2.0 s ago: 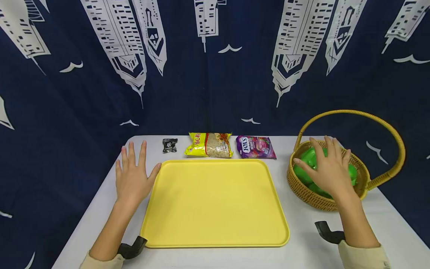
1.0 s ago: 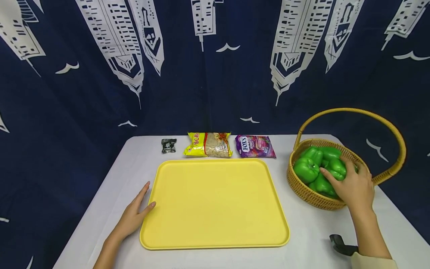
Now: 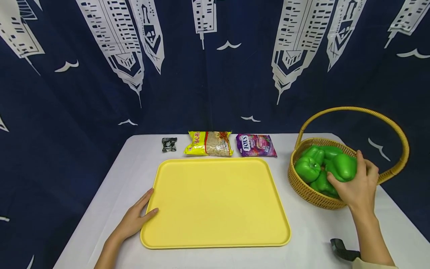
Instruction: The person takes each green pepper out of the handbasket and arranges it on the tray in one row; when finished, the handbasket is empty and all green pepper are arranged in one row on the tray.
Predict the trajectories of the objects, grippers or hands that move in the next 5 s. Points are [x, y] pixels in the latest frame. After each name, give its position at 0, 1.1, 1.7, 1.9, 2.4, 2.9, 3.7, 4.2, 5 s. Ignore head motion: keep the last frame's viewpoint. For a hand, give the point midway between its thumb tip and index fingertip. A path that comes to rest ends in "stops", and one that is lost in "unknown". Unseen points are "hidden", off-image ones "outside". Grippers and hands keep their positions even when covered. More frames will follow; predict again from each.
green bell pepper: [342, 167] [324, 167] [311, 170] [297, 166] [259, 161] [212, 163] [164, 170] [158, 170] [160, 171]
right hand: [349, 163] [325, 164] [312, 162] [298, 161] [265, 163] [214, 163] [167, 168] [161, 168] [202, 159]

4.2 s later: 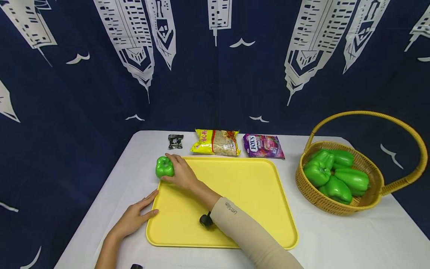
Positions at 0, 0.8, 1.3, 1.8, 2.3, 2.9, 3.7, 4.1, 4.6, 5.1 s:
green bell pepper: [316, 173] [316, 173] [316, 173] [316, 173] [320, 172] [323, 162] [217, 165] [199, 168] [188, 168] [188, 167]
right hand: [168, 165] [212, 158] [304, 156] [328, 165] [325, 169] [327, 159] [219, 163] [203, 165] [192, 164] [194, 164]

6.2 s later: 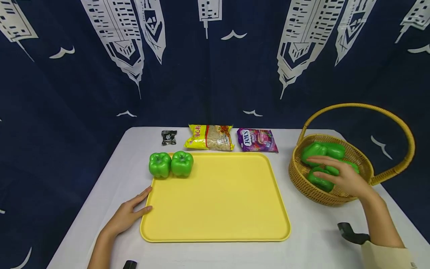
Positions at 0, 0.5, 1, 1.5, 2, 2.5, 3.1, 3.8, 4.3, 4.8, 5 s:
green bell pepper: [320, 179] [321, 180] [319, 178] [319, 177] [320, 177] [320, 174] [324, 166] [287, 163] [244, 156] [215, 166] [210, 166]
right hand: [315, 167] [327, 178] [322, 176] [321, 176] [323, 176] [326, 172] [331, 165] [295, 163] [250, 156] [223, 161] [217, 160]

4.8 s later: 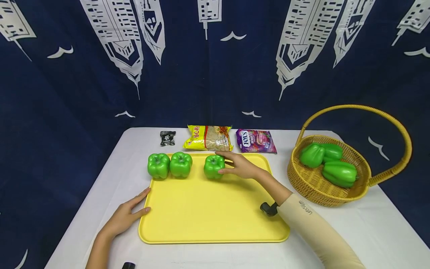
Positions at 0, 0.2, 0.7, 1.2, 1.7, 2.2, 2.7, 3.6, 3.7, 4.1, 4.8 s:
green bell pepper: [214, 167] [209, 167] [201, 165] stops
right hand: [222, 162] [216, 161] [208, 159] [214, 158] [262, 163] [319, 146] [320, 147] [320, 154] [320, 155] [321, 153] [326, 160]

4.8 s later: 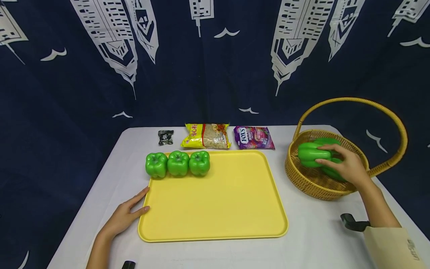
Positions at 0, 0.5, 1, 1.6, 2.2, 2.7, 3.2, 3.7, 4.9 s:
green bell pepper: [313, 155] [314, 153] [314, 153] [317, 154] [314, 155] [297, 152] [254, 157] [232, 164] [220, 163]
right hand: [323, 154] [324, 153] [324, 152] [326, 154] [318, 155] [303, 152] [258, 157] [235, 162] [222, 161]

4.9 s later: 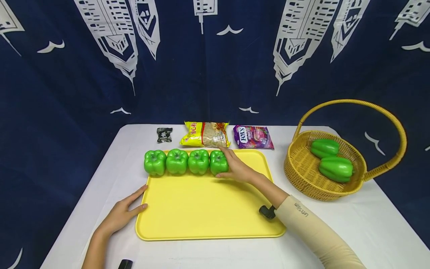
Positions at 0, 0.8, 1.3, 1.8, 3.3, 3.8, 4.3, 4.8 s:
green bell pepper: [336, 169] [336, 169] [336, 169] [333, 167] [320, 168] [320, 156] [318, 153] [286, 152]
right hand: [222, 160] [253, 156] [315, 155] [334, 159] [323, 166] [326, 154] [323, 150] [285, 151]

